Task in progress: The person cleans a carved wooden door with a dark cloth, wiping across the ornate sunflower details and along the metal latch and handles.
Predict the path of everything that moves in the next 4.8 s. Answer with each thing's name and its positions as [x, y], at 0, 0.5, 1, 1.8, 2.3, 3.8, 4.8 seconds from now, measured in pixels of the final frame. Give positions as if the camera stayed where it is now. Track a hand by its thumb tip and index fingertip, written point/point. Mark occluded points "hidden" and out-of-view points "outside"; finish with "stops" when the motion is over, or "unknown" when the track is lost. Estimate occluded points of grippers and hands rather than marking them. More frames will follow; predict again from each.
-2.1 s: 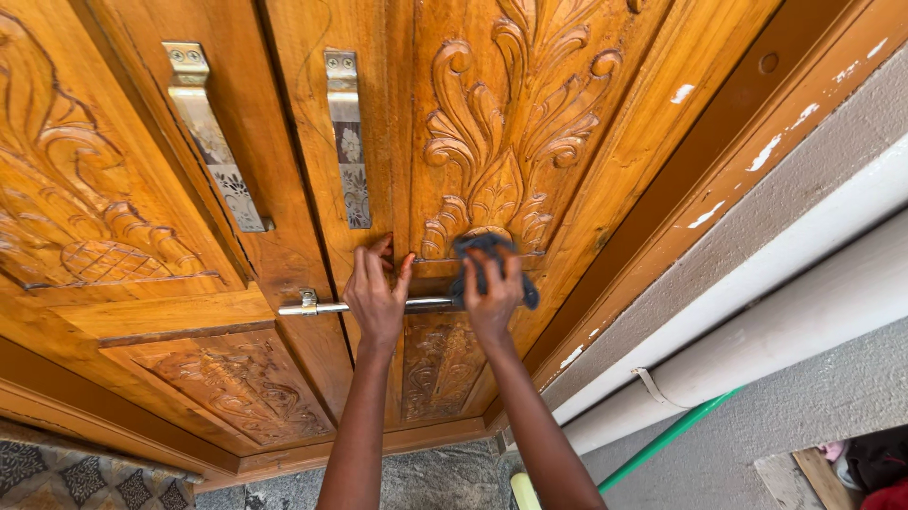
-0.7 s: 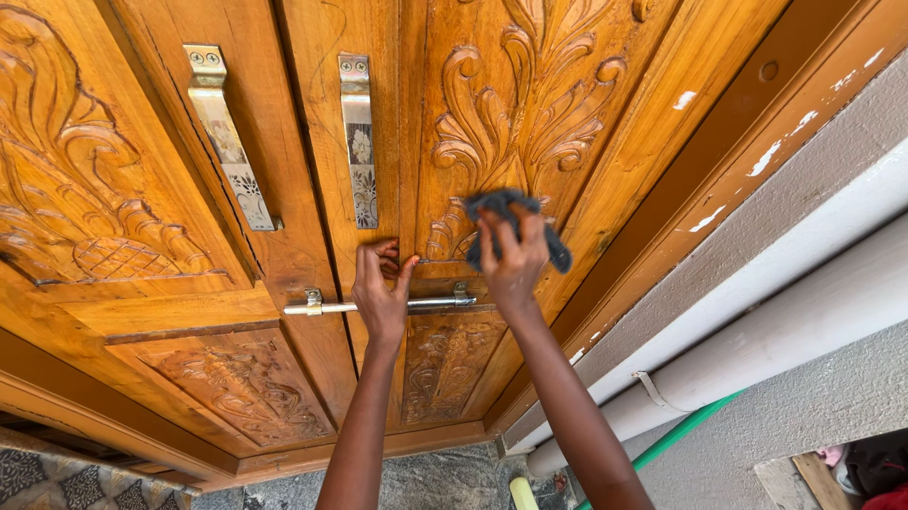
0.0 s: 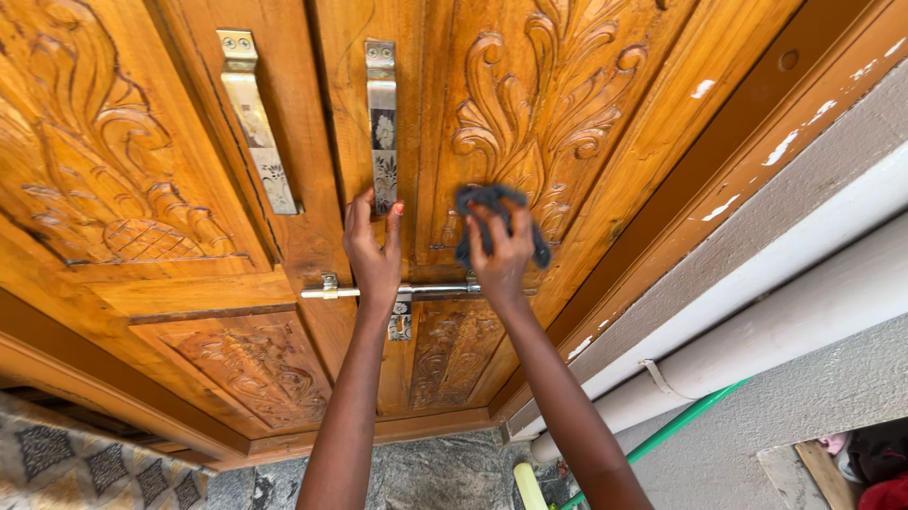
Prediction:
dark grey cloth: [497, 220] [471, 252] [480, 184] [449, 222] [437, 162] [431, 115] [450, 257]
left hand: [395, 204]/[376, 190] [403, 214]/[396, 196] [400, 216]/[392, 199] [401, 222]/[397, 204] [399, 229]/[398, 211] [385, 239]/[394, 214] [390, 223]/[412, 215]
right hand: [471, 220]/[477, 208] [440, 257]/[440, 249] [446, 184]/[450, 174] [418, 213]/[431, 195] [403, 163]/[412, 151] [388, 113]/[399, 98] [414, 254]/[415, 254]

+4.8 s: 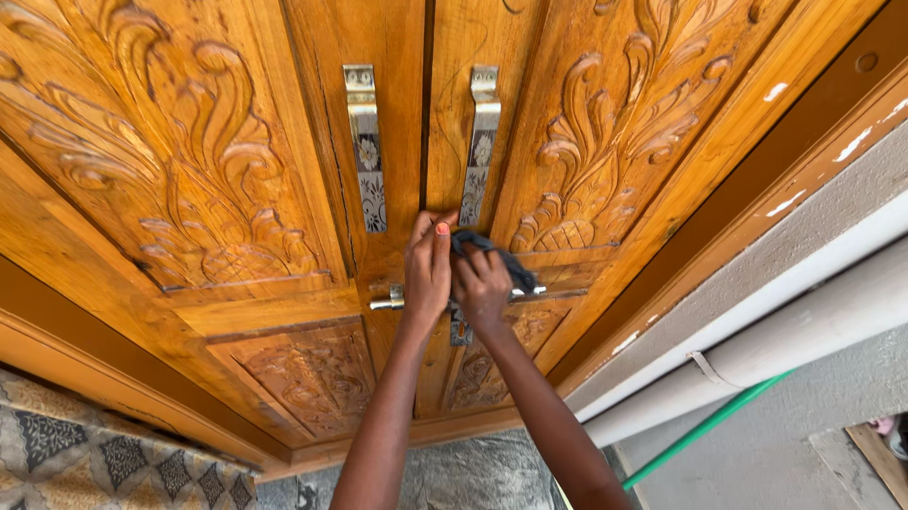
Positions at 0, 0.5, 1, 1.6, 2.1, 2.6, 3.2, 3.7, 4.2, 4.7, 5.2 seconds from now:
dark grey cloth: [490, 256] [485, 265] [486, 279] [551, 292] [517, 290] [606, 292] [595, 296] [574, 305] [626, 267] [601, 299] [537, 301]
left hand: [441, 226]/[456, 218] [448, 226]/[458, 210] [458, 242]/[461, 210] [449, 251]/[458, 216] [457, 254]/[458, 213] [452, 261]/[440, 223] [494, 317]/[496, 292] [506, 307]/[491, 298] [504, 303]/[486, 296] [503, 302]/[486, 296] [511, 281]/[497, 280]
right hand: [455, 256]/[457, 256] [450, 272]/[453, 261] [448, 293]/[450, 280] [524, 283]/[528, 276] [481, 292]/[486, 285] [604, 275]/[617, 274] [583, 283]/[592, 279] [557, 309]/[560, 296] [620, 262]/[635, 255] [600, 292]/[612, 285] [516, 301]/[524, 287]

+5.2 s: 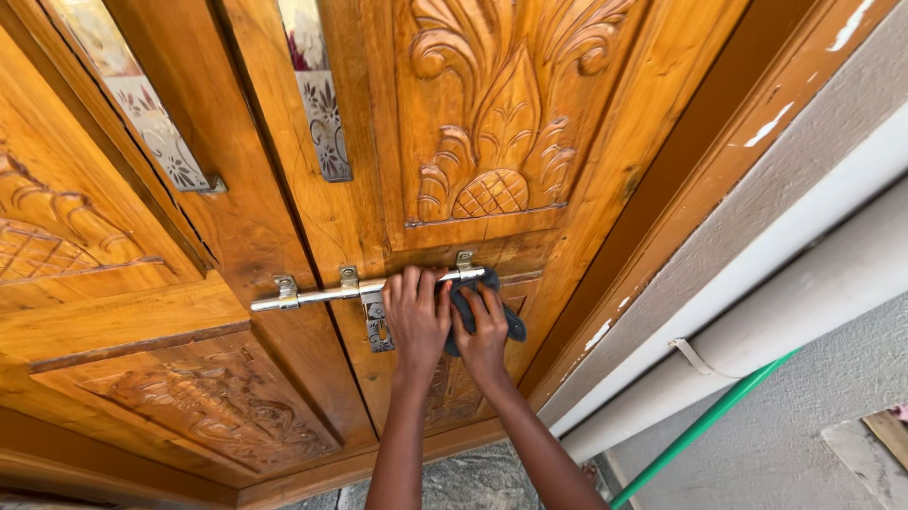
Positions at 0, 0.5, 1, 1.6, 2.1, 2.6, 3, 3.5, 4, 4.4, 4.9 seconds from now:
dark grey cloth: [481, 307] [506, 301] [473, 311] [528, 291] [483, 270] [538, 281] [535, 284] [544, 271] [529, 319] [559, 249] [567, 235]
left hand: [447, 285]/[430, 284] [433, 268]/[419, 265] [440, 274]/[427, 267] [437, 252]/[435, 241] [435, 225]/[437, 235] [437, 219]/[431, 225] [429, 238]/[418, 222] [392, 283]/[395, 282] [385, 292]/[393, 281] stops
right hand: [456, 308]/[464, 290] [496, 297]/[510, 289] [440, 315]/[451, 303] [515, 284]/[531, 278] [435, 274]/[445, 263] [523, 275]/[529, 271] [522, 278]/[525, 276] [534, 262]/[538, 259] [522, 320]/[527, 307] [557, 248]/[570, 240] [560, 241]/[565, 230]

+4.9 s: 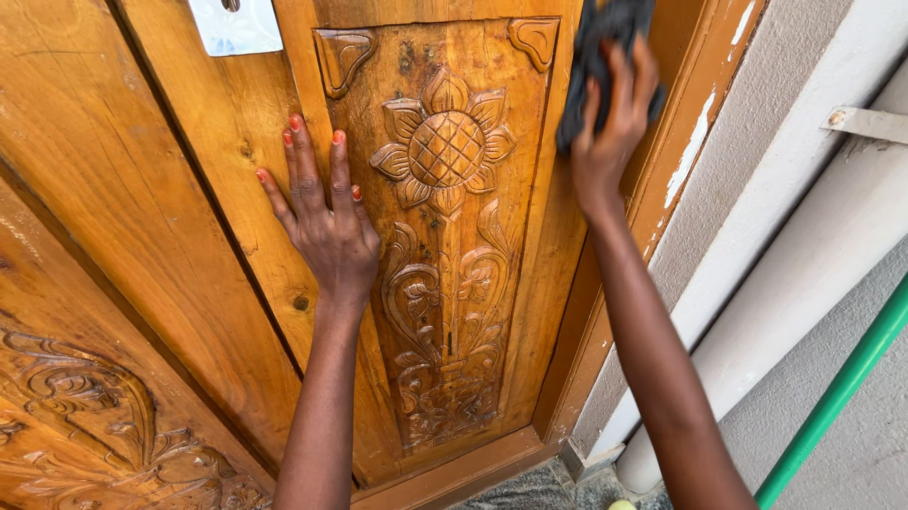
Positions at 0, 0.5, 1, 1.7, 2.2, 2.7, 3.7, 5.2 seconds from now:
dark grey cloth: [610, 64] [561, 269] [579, 184] [545, 145] [537, 238] [557, 199] [479, 185] [387, 132]
left hand: [337, 184]/[340, 137] [352, 181]/[329, 136] [348, 182]/[326, 136] [342, 179]/[318, 133] [344, 182]/[322, 136] [344, 181]/[322, 138] [345, 186]/[321, 140] [324, 198]/[288, 146]
right hand: [598, 84]/[609, 47] [550, 279]/[557, 259] [570, 202]/[578, 174] [534, 168]/[526, 134] [525, 248]/[515, 231] [556, 203]/[561, 187] [452, 208]/[443, 197] [368, 134]/[344, 112]

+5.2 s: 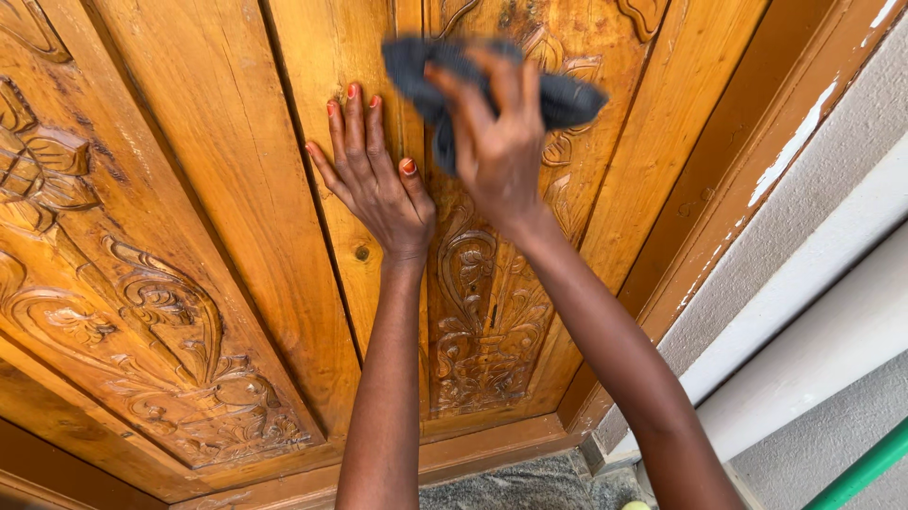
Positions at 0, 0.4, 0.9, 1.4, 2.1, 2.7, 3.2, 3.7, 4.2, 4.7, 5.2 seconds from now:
dark grey cloth: [480, 92] [455, 46] [452, 199] [403, 139] [362, 126] [419, 291] [395, 151] [396, 158] [409, 327] [394, 191] [353, 70]
left hand: [406, 155]/[376, 100] [397, 154]/[373, 103] [391, 182]/[374, 135] [403, 230]/[381, 195] [363, 262]/[355, 238] [356, 255]/[331, 195] [355, 256]/[313, 195] [346, 252]/[314, 198] [337, 255]/[307, 198] [339, 251]/[307, 196] [345, 247]/[308, 200]
right hand: [459, 93]/[440, 67] [430, 51]/[399, 17] [432, 218]/[411, 198] [391, 156]/[360, 133] [352, 145]/[337, 122] [392, 318]/[386, 292] [392, 176]/[372, 153] [388, 188]/[372, 156] [406, 350]/[391, 326] [402, 230]/[366, 188] [376, 122]/[319, 65]

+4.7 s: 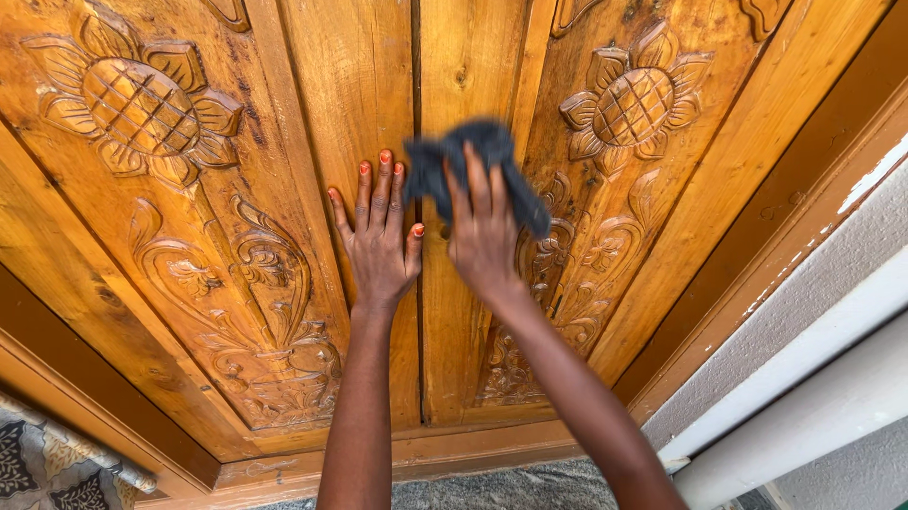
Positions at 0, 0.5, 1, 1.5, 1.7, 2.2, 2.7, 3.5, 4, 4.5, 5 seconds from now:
dark grey cloth: [475, 170] [461, 50] [440, 178] [367, 28] [373, 19] [345, 118] [392, 228] [378, 17] [383, 182] [387, 191] [381, 17]
left hand: [423, 220]/[398, 166] [423, 219]/[398, 170] [424, 226]/[394, 180] [427, 226]/[397, 170] [432, 229]/[405, 175] [339, 228]/[311, 206] [337, 242]/[291, 180] [339, 224]/[286, 185] stops
right hand: [475, 208]/[452, 164] [471, 101]/[434, 43] [449, 212]/[414, 184] [403, 46]/[332, 7] [396, 15]/outside [371, 151]/[319, 129] [390, 262]/[370, 239] [376, 52]/outside [376, 214]/[350, 184] [382, 217]/[352, 190] [369, 46]/outside

